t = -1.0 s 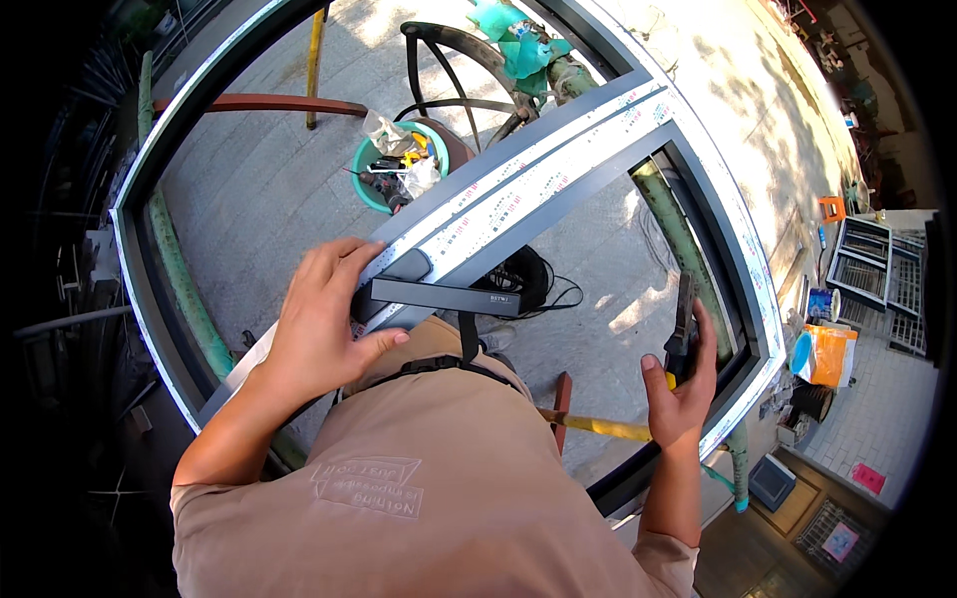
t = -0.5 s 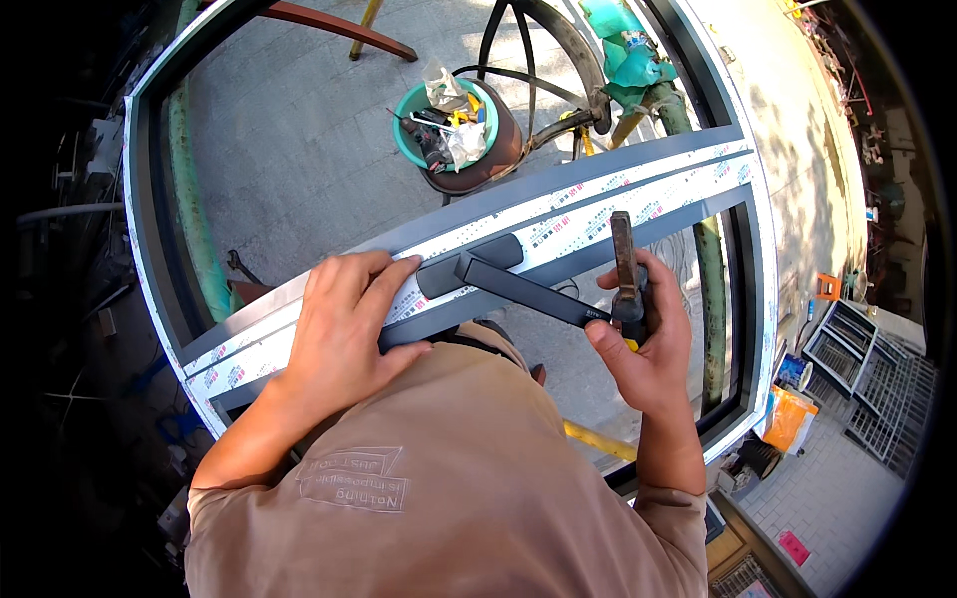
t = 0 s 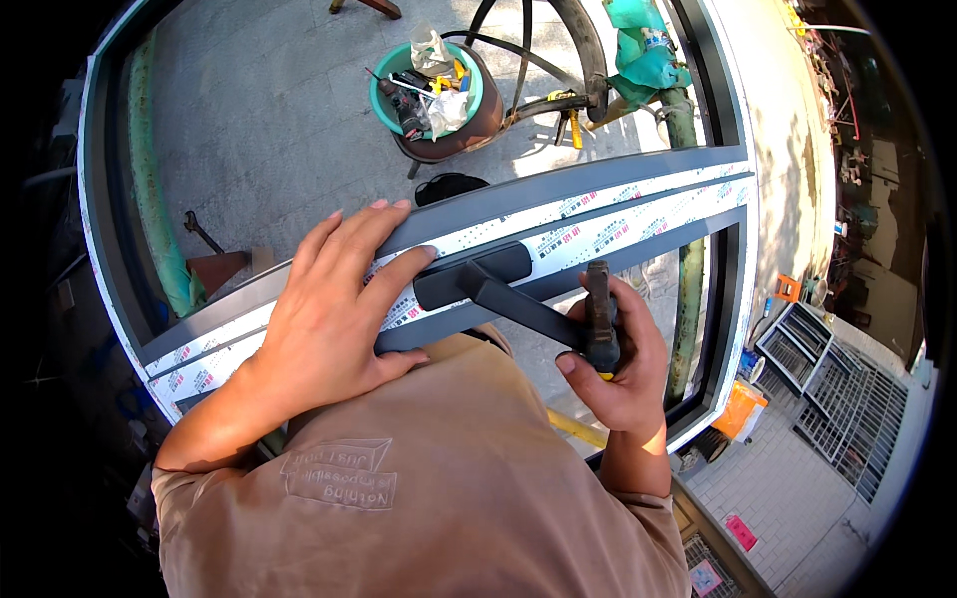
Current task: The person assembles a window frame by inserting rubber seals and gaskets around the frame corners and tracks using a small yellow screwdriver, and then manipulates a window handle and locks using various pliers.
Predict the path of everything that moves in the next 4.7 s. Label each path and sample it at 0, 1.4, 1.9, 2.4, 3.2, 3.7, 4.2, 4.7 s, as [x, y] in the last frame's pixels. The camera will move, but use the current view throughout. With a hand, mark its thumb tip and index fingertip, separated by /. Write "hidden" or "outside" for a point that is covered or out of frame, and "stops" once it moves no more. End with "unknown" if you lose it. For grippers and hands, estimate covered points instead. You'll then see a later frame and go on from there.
pliers with yellow and black grips: [600, 321] [605, 282] [602, 288] [572, 309] [488, 346] [490, 354] [491, 290] [496, 300]
black window handle: [516, 303] [529, 274] [536, 280] [507, 305] [475, 285] [470, 285] [449, 295] [452, 321]
grey window sash with white protective film: [580, 248] [580, 248] [580, 248] [580, 248] [580, 248] [580, 248] [580, 248] [617, 250]
left hand: [401, 351]/[422, 257] [450, 303]/[454, 264] [454, 304]/[452, 267] [428, 333]/[437, 261] [446, 326]/[437, 238] [437, 328]/[436, 251] [430, 323]/[436, 251] [453, 375]/[475, 336]
right hand: [560, 358]/[587, 279] [596, 331]/[594, 243] [557, 340]/[567, 309] [509, 367]/[541, 285] [541, 336]/[510, 276] [548, 325]/[497, 278] [501, 346]/[521, 269] [476, 356]/[507, 264]

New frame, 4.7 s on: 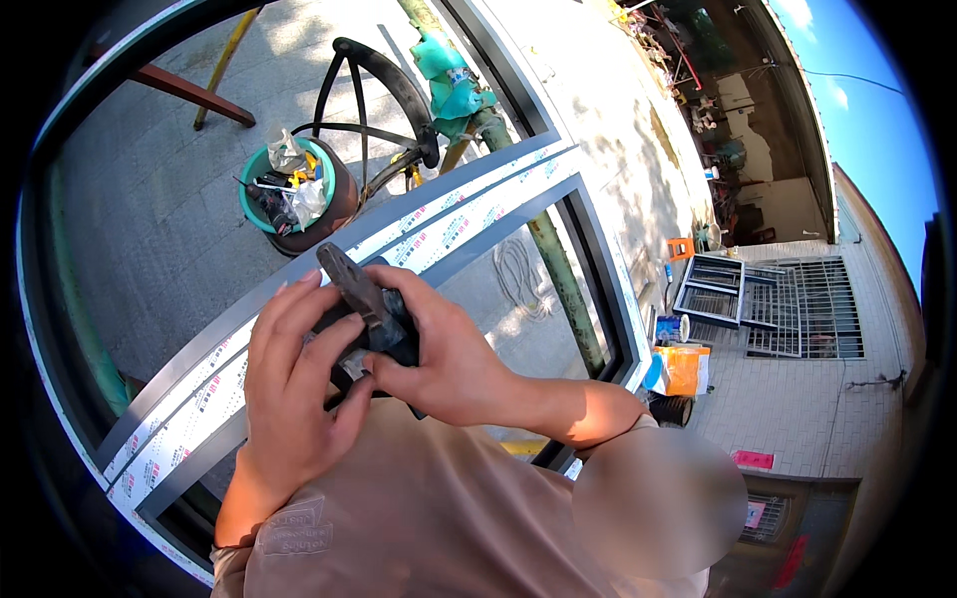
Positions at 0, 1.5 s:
pliers with yellow and black grips: [369, 306] [769, 454]
black window handle: [335, 321] [867, 452]
grey window sash with white protective film: [456, 239] [867, 308]
left hand: [360, 389]/[357, 330] [781, 529]/[813, 538]
right hand: [370, 361]/[369, 275] [777, 464]/[770, 442]

